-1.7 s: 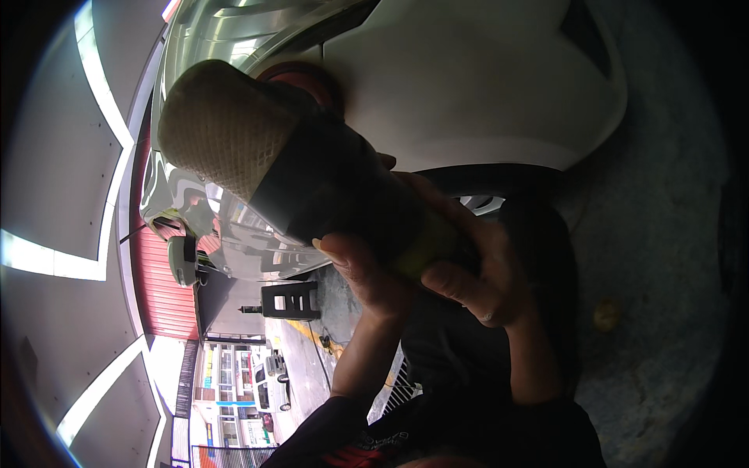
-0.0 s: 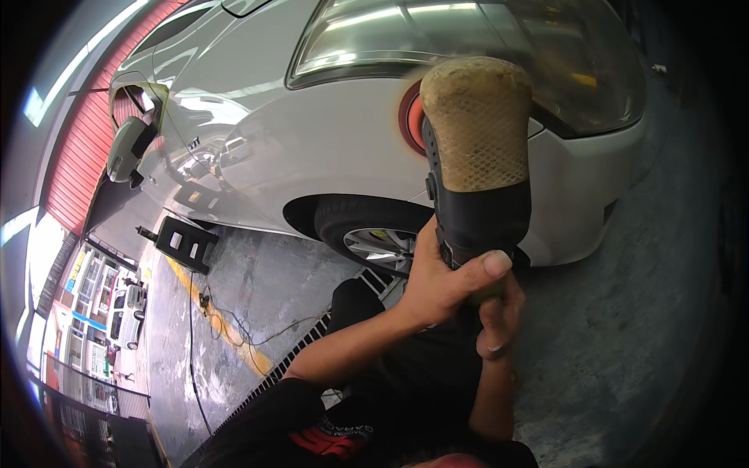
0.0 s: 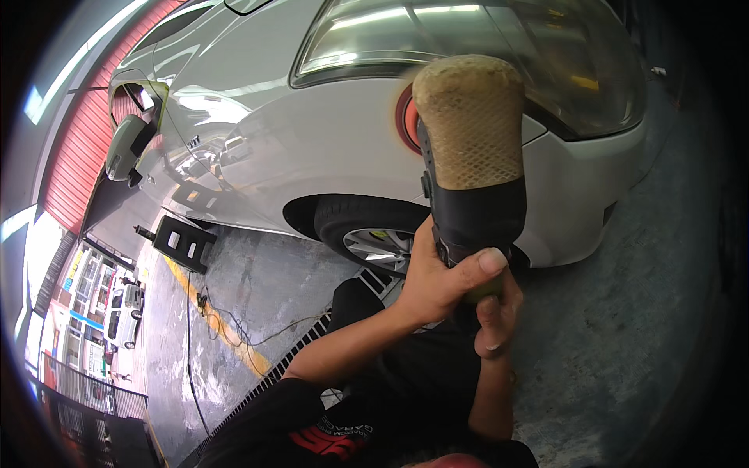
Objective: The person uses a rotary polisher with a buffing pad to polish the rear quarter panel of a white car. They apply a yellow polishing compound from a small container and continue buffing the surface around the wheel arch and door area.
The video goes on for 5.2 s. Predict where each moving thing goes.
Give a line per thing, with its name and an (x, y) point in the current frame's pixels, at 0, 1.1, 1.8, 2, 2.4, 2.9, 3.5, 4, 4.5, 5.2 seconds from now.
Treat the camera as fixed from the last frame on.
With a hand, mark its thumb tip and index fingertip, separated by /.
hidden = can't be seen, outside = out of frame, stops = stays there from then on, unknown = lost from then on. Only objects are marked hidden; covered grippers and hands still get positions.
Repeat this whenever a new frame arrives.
black and green rotary polisher with red pad: (473, 191) (284, 180) (531, 216) (494, 200) (444, 186) (373, 174) (298, 173) (521, 225) (270, 183) (488, 215)
left hand: (495, 261)/(489, 219) (257, 216)/(337, 172) (531, 283)/(523, 227) (498, 270)/(496, 213) (438, 252)/(445, 200) (366, 225)/(389, 199) (282, 205)/(346, 181) (525, 282)/(514, 237) (236, 213)/(317, 173) (489, 276)/(482, 231)
right hand: (489, 306)/(484, 233) (333, 256)/(359, 226) (512, 312)/(505, 273) (475, 307)/(469, 252) (434, 297)/(438, 240) (372, 280)/(393, 224) (340, 261)/(362, 226) (488, 315)/(479, 264) (313, 258)/(340, 226) (446, 316)/(463, 247)

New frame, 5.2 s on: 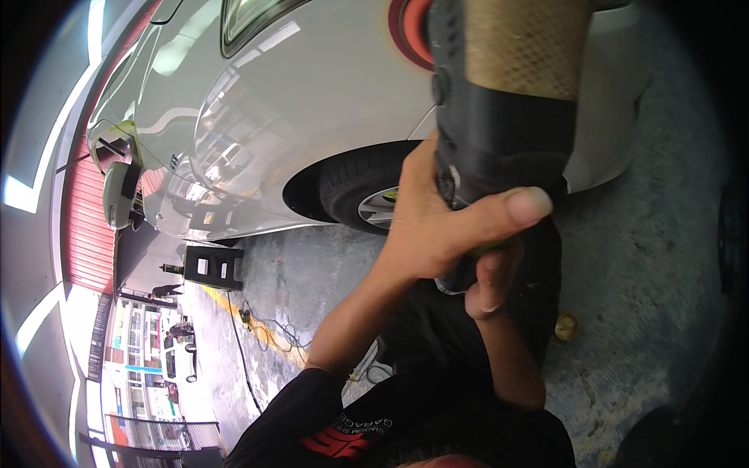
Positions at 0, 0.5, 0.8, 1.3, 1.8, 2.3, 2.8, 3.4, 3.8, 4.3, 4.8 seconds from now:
black and green rotary polisher with red pad: (501, 123) (230, 174) (290, 164) (242, 189) (443, 150) (250, 172) (424, 146) (483, 122) (497, 116) (463, 150) (381, 120)
left hand: (529, 198)/(501, 146) (192, 229)/(265, 141) (232, 241)/(343, 140) (207, 242)/(278, 155) (438, 227)/(434, 160) (211, 229)/(296, 146) (416, 245)/(466, 144) (475, 219)/(515, 128) (476, 221)/(524, 129) (512, 235)/(511, 152) (390, 185)/(442, 137)
right hand: (484, 271)/(484, 180) (287, 252)/(318, 187) (349, 269)/(378, 192) (303, 257)/(334, 197) (421, 274)/(441, 181) (320, 246)/(345, 188) (485, 270)/(474, 192) (547, 255)/(516, 193) (562, 247)/(527, 185) (530, 267)/(506, 196) (446, 250)/(444, 156)

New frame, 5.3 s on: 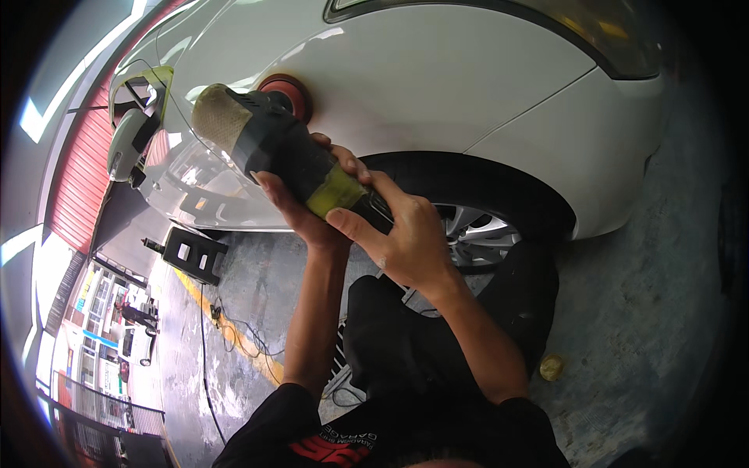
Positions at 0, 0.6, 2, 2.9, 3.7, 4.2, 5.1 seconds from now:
black and green rotary polisher with red pad: (281, 150) (531, 165) (378, 167) (533, 200) (304, 200) (485, 194) (389, 190)
left hand: (250, 185)/(329, 137) (544, 233)/(526, 196) (364, 229)/(420, 176) (532, 261)/(517, 216) (256, 235)/(337, 178) (474, 252)/(481, 211) (357, 236)/(418, 191)
right hand: (339, 215)/(365, 186) (489, 279)/(490, 230) (403, 264)/(423, 201) (457, 296)/(464, 235) (339, 261)/(370, 221) (447, 287)/(463, 219) (414, 278)/(424, 226)

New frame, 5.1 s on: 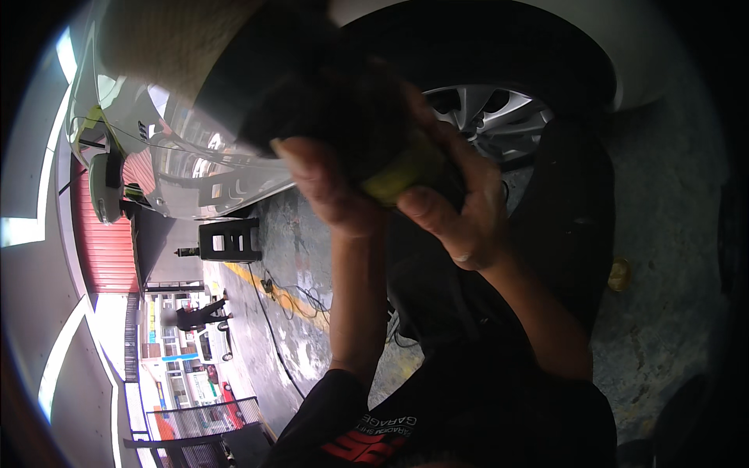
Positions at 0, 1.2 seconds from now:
black and green rotary polisher with red pad: (304, 88) (512, 65)
left hand: (259, 180)/(357, 70) (524, 167)/(496, 82)
right hand: (398, 209)/(404, 123) (525, 191)/(515, 134)

